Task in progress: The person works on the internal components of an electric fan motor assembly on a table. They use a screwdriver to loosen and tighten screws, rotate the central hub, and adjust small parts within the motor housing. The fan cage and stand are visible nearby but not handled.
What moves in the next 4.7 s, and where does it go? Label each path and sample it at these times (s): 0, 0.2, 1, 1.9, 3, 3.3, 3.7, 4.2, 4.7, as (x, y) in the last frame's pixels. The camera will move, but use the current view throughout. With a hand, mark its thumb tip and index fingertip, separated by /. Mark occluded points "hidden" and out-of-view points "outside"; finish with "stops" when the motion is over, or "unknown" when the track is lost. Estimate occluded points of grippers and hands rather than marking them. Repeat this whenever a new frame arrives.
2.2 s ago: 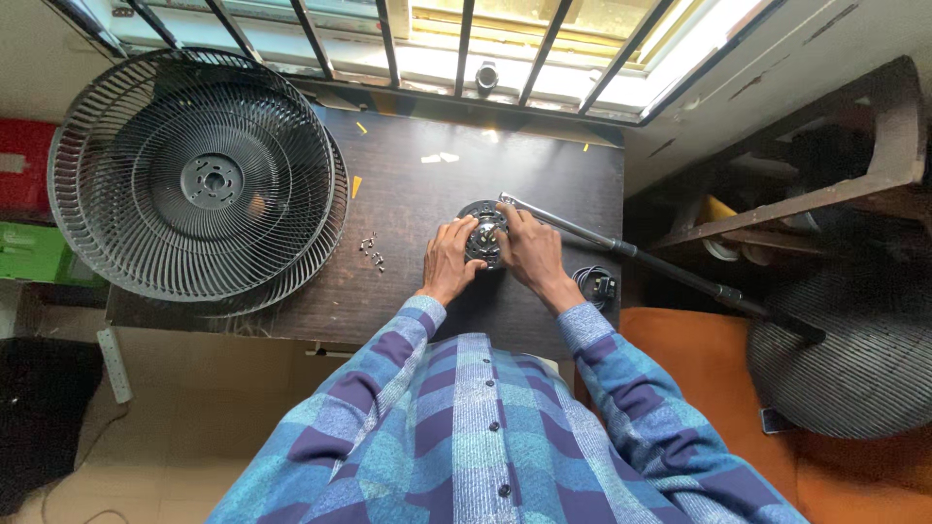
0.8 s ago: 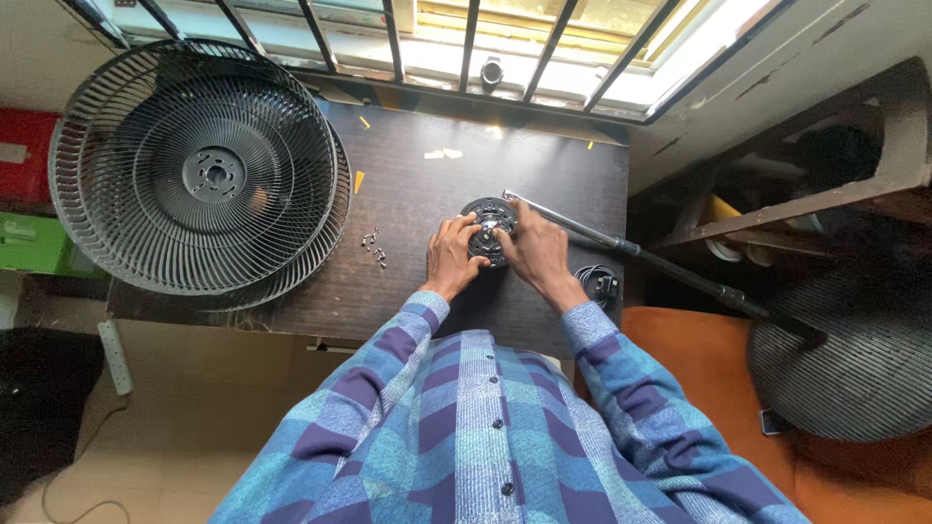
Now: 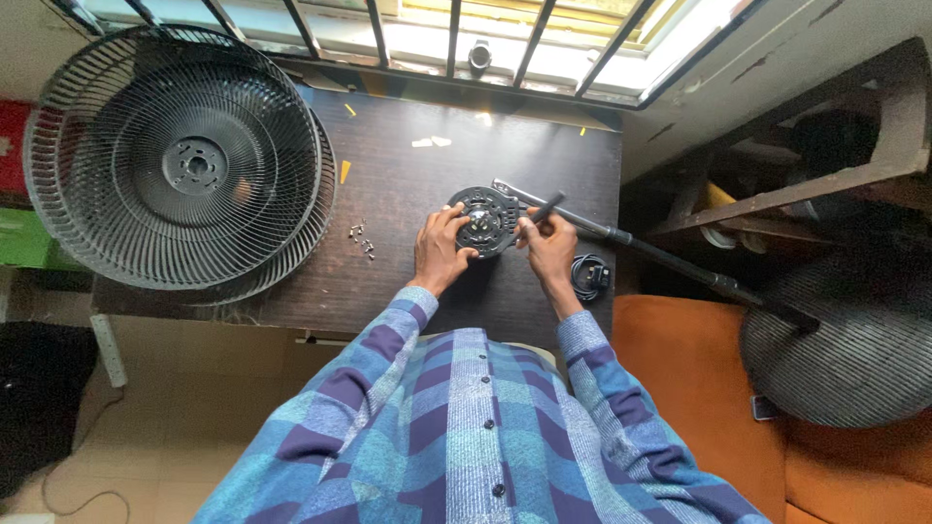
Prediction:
black-handled screwdriver: (539, 217) (503, 216) (496, 214) (478, 210) stops
small silver screw: hidden hidden hidden hidden hidden hidden hidden (314, 229) (336, 232)
left hand: (474, 254)/(466, 219) (473, 256)/(466, 222) (459, 258)/(431, 194) (448, 223)/(449, 175) (421, 267)/(412, 243) (369, 276)/(363, 257) (310, 275)/(308, 259) (293, 263)/(295, 247) (324, 233)/(328, 228)
right hand: (521, 221)/(523, 213) (492, 226)/(508, 222) (492, 233)/(509, 226) (480, 269)/(476, 266) (473, 246)/(472, 238) (386, 258)/(389, 256) (324, 223)/(330, 223) (318, 221)/(315, 221) (345, 231)/(335, 239)

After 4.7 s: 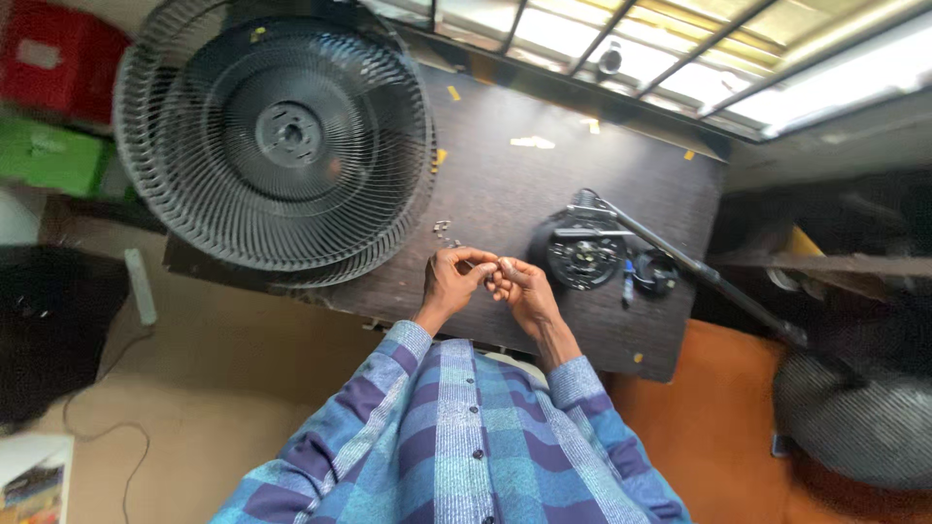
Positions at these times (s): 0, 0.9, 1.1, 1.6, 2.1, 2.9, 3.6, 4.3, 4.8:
black fan motor assembly: (581, 250) (581, 250) (581, 250) (597, 254) (607, 261) (622, 271) (646, 285) (672, 301) (694, 307)
small silver screw: (498, 263) (628, 311) (627, 300) (629, 290) (626, 294) (626, 297) (630, 297) stops
left hand: (490, 264)/(493, 259) (632, 310)/(632, 307) (631, 301)/(630, 293) (614, 290)/(611, 275) (618, 291)/(614, 280) (618, 292)/(612, 289) (618, 280)/(610, 269) (617, 274)/(606, 254) (610, 270)/(603, 255)
right hand: (506, 262)/(493, 268) (629, 308)/(621, 307) (640, 302)/(631, 303) (635, 289)/(630, 290) (632, 292)/(630, 298) (629, 295)/(633, 302) (634, 297)/(632, 301) stops

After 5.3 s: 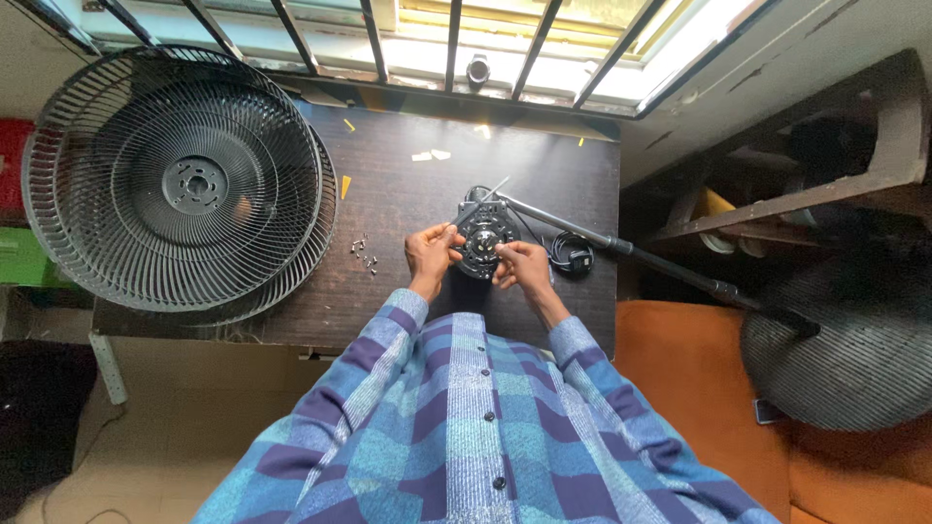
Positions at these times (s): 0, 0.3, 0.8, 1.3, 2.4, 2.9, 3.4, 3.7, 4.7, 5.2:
black-handled screwdriver: (476, 207) (497, 231) (507, 242) (520, 252) (511, 241) (508, 243) (501, 240) (502, 234) (498, 241) (490, 243)
small silver screw: (495, 250) (503, 241) (497, 251) (479, 261) (483, 250) (483, 252) (477, 250) (478, 249) hidden hidden
left hand: (453, 228)/(456, 226) (482, 241)/(490, 249) (496, 247)/(496, 243) (474, 257)/(477, 262) (480, 265)/(482, 251) (479, 266)/(481, 253) (474, 266)/(475, 252) (473, 265)/(475, 251) (478, 248)/(481, 240) (493, 257)/(481, 242)
right hand: (498, 244)/(497, 255) (510, 234)/(512, 222) (528, 255)/(521, 246) (525, 252)/(521, 247) (503, 242)/(504, 235) (498, 248)/(499, 238) (499, 249)/(487, 241) (487, 245)/(493, 236) (494, 251)/(491, 216) (474, 240)/(503, 244)

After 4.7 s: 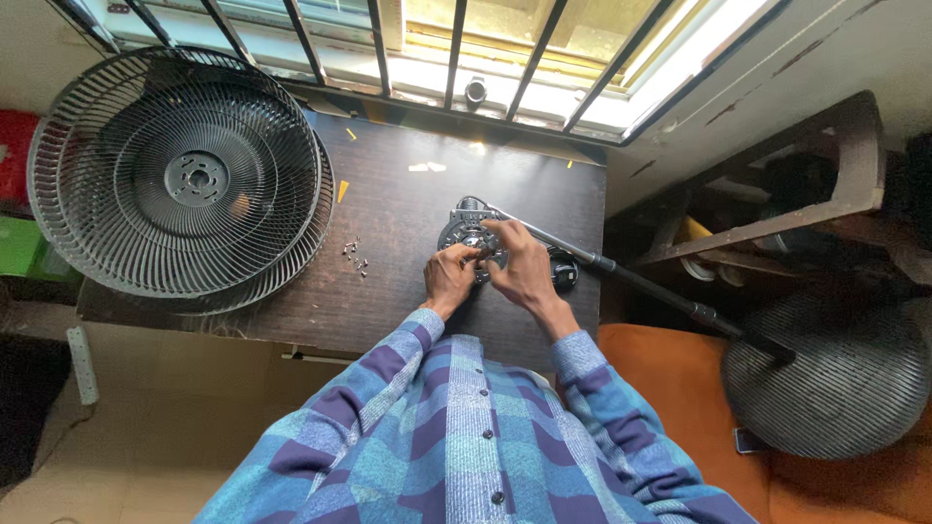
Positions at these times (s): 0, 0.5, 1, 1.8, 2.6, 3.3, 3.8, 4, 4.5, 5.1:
right hand: (490, 261)/(488, 226) (471, 250)/(498, 254) (479, 249)/(495, 235) (477, 251)/(502, 256) (486, 247)/(503, 249) (480, 222)/(498, 258) (489, 250)/(483, 240) (481, 256)/(483, 244) (469, 243)/(498, 258) (478, 256)/(482, 248)

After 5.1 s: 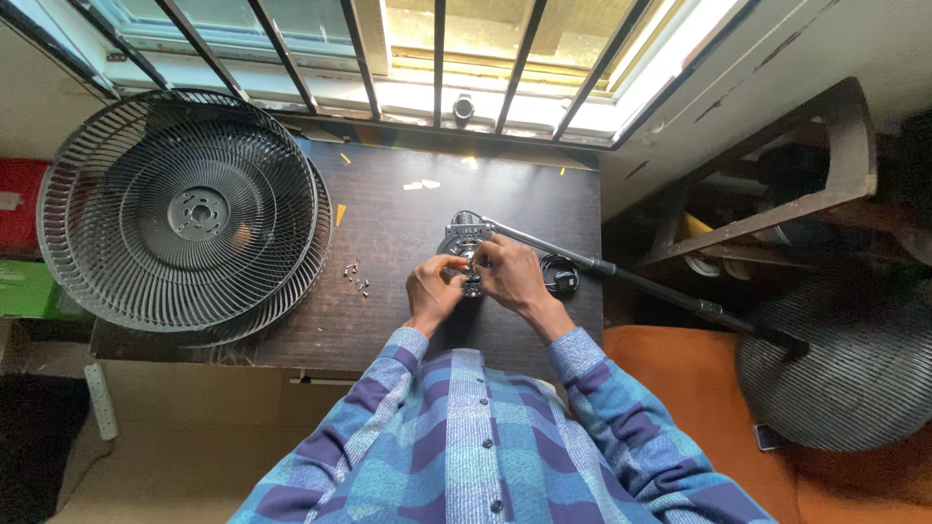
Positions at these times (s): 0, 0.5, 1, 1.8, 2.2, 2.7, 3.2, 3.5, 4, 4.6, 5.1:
black fan motor assembly: (467, 258) (467, 258) (467, 258) (488, 265) (479, 257) (471, 260) (468, 262) (476, 263) stops
black-handled screwdriver: (479, 262) (473, 259) (497, 252) (514, 271) (520, 258) (519, 275) (509, 286) (475, 270) (423, 263) (427, 249) (475, 252)
small silver screw: hidden hidden hidden hidden hidden hidden hidden hidden (366, 294) (366, 293) (441, 282)
left hand: (461, 275)/(463, 261) (452, 277)/(449, 269) (427, 286)/(424, 281) (477, 296)/(462, 300) (456, 280)/(432, 269) (456, 285)/(450, 268) (434, 286)/(425, 271) (400, 294)/(397, 294) (360, 288)/(359, 283) (363, 290)/(360, 291) (439, 277)/(439, 280)
right hand: (476, 268)/(480, 260) (474, 268)/(486, 262) (515, 251)/(511, 252) (521, 269)/(520, 266) (519, 256)/(519, 263) (513, 274)/(512, 274) (508, 284)/(505, 284) (493, 265)/(490, 262) (478, 265)/(474, 268) (474, 270)/(480, 265) (482, 279)/(497, 265)

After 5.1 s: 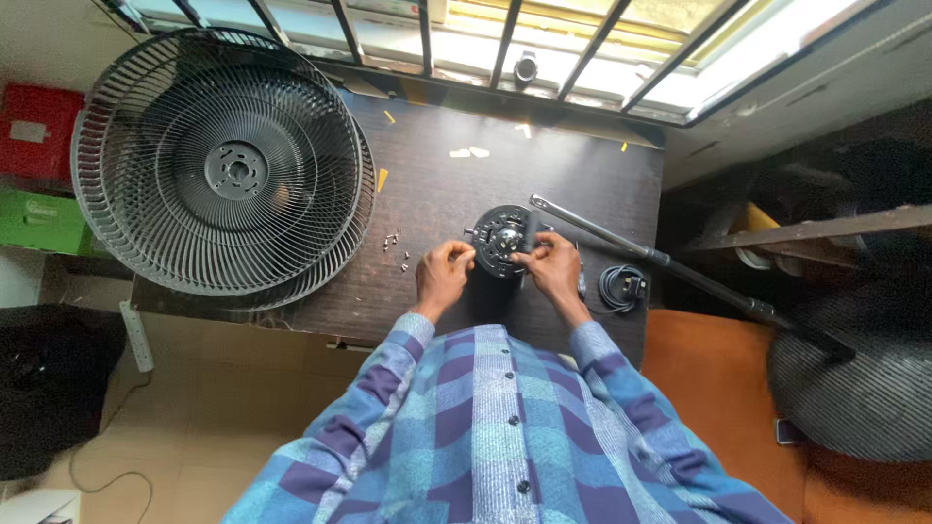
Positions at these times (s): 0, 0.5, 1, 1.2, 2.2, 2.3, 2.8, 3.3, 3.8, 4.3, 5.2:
black-handled screwdriver: (529, 242) (573, 260) stops
small silver screw: (472, 256) (530, 262) (533, 267) (533, 265) (540, 250) stops
left hand: (470, 251)/(469, 254) (529, 258)/(531, 269) (530, 266)/(530, 278) (531, 264)/(531, 273) (516, 276)/(514, 230) (517, 279)/(513, 235) (515, 279)/(513, 236) (515, 279)/(511, 235) (517, 278)/(512, 235) (517, 278)/(512, 234) (514, 270)/(512, 244)
right hand: (514, 256)/(531, 242) (540, 264)/(533, 256) (540, 268)/(536, 267) (538, 265)/(535, 267) (544, 249)/(542, 254) (544, 251)/(543, 254) (542, 249)/(541, 252) (541, 248)/(542, 247) (546, 254)/(544, 246) stops

